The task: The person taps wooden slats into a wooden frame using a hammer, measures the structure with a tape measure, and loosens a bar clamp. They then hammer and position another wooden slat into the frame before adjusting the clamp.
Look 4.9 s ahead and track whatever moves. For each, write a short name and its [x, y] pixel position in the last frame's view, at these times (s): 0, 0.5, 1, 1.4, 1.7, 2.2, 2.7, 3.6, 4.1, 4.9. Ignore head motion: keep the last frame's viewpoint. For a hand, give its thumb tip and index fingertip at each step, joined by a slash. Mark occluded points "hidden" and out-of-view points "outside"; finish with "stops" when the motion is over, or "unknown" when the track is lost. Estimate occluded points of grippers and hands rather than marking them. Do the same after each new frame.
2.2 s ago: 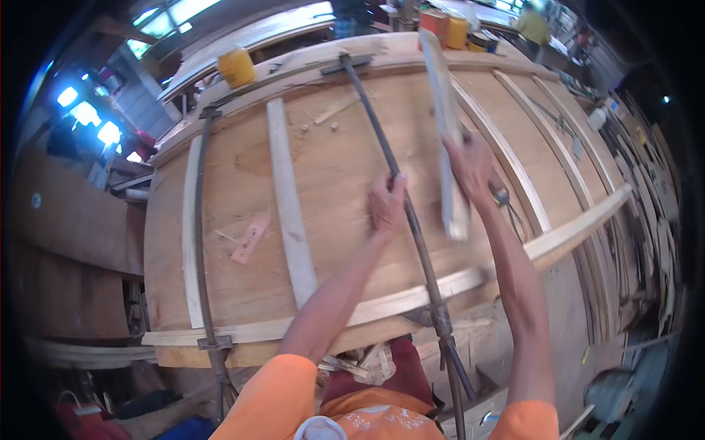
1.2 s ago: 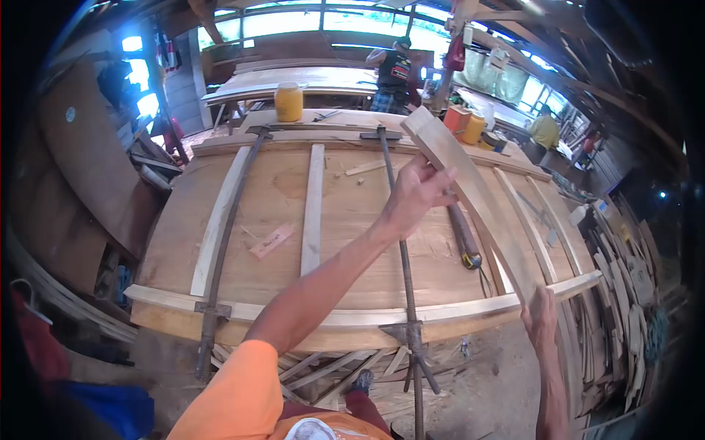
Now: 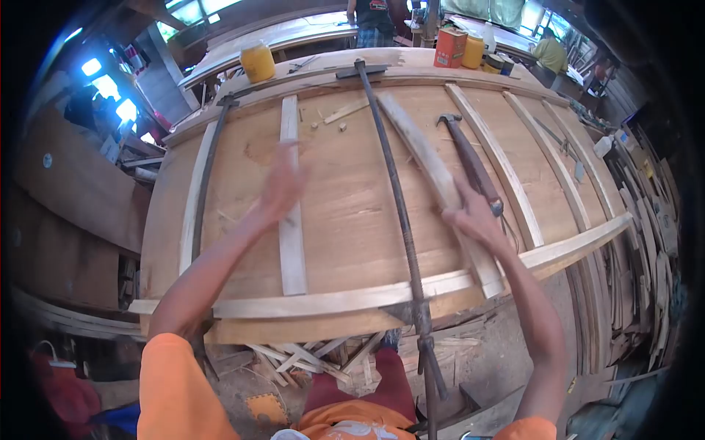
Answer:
loose pale wooden slat: [443, 185] [426, 170] [414, 174] [440, 197] [457, 191] [444, 199] [434, 200] [421, 163] [416, 166] [431, 169]
left hand: [310, 165]/[299, 144] [258, 147]/[251, 147] [262, 145]/[254, 146] [263, 151]/[253, 152] [263, 150]/[253, 150] [261, 151]/[250, 150] [261, 151]/[249, 149] [264, 148]/[253, 145] stops
right hand: [448, 209]/[460, 173] [429, 187]/[441, 155] [417, 182]/[429, 156] [422, 192]/[437, 166] [420, 174]/[433, 166] [407, 182]/[413, 191] [403, 186]/[409, 184] [416, 181]/[429, 160] [399, 150]/[418, 123] [418, 141]/[436, 118]

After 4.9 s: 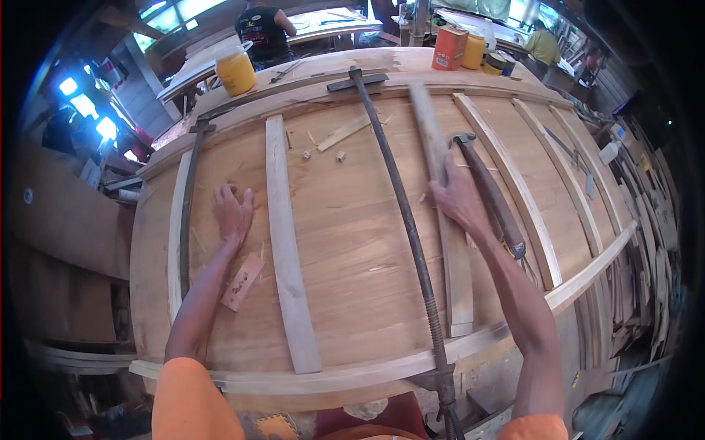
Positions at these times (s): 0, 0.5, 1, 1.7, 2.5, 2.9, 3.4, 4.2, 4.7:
loose pale wooden slat: [446, 203] [445, 209] [445, 209] [445, 209] [445, 209] [446, 216] [455, 247] [452, 235] [446, 211]
long metal bar clamp: [416, 247] [416, 247] [430, 307] [425, 286] [429, 283] [426, 288] [429, 286] [426, 289] [423, 287]
left hand: [248, 188]/[234, 185] [249, 187]/[233, 186] [409, 232]/[406, 240] [424, 238]/[429, 258] stops
right hand: [437, 178]/[456, 147] [438, 202]/[469, 162] outside/[472, 430] outside outside [450, 274]/[473, 266] [448, 386]/[467, 370] [466, 319]/[486, 307] [449, 270]/[468, 262]

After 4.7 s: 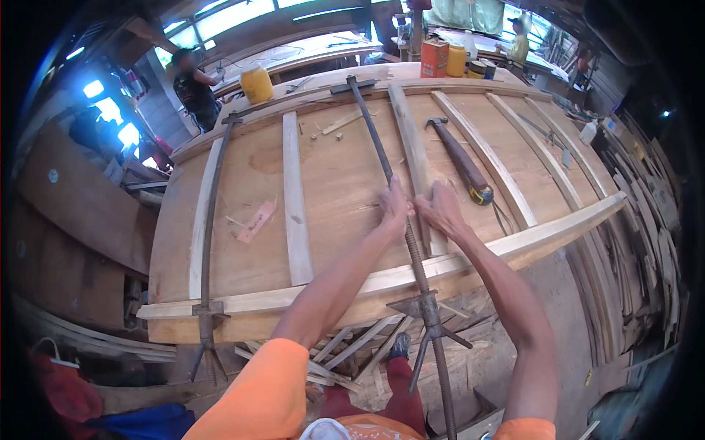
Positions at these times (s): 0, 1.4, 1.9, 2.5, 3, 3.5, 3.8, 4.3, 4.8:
loose pale wooden slat: [419, 165] [418, 172] [411, 175] [412, 178] [425, 177] [435, 176] [425, 176] [452, 164] [437, 176]
left hand: [393, 172]/[401, 188] [394, 173]/[404, 189] [393, 174]/[403, 190] [394, 178]/[400, 196] [395, 177]/[402, 193] [395, 177]/[402, 193] [395, 177]/[401, 194] [393, 207]/[375, 201] [372, 256]/[364, 239]
right hand: [417, 193]/[434, 192] [425, 197]/[438, 185] [416, 196]/[428, 189] [417, 197]/[425, 191] [426, 192]/[431, 181] [434, 192]/[445, 173] [426, 195]/[437, 176] [428, 176]/[441, 167] [409, 184]/[421, 179]

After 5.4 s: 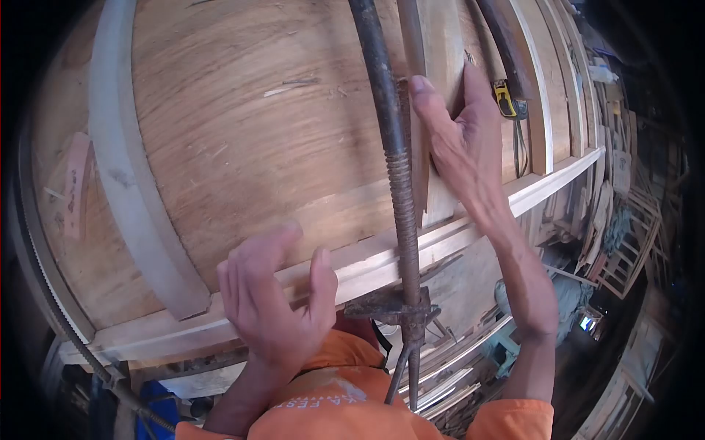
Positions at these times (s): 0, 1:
loose pale wooden slat: [439, 60] [423, 64]
right hand: [415, 79]/[427, 75] [400, 89]/[442, 95]

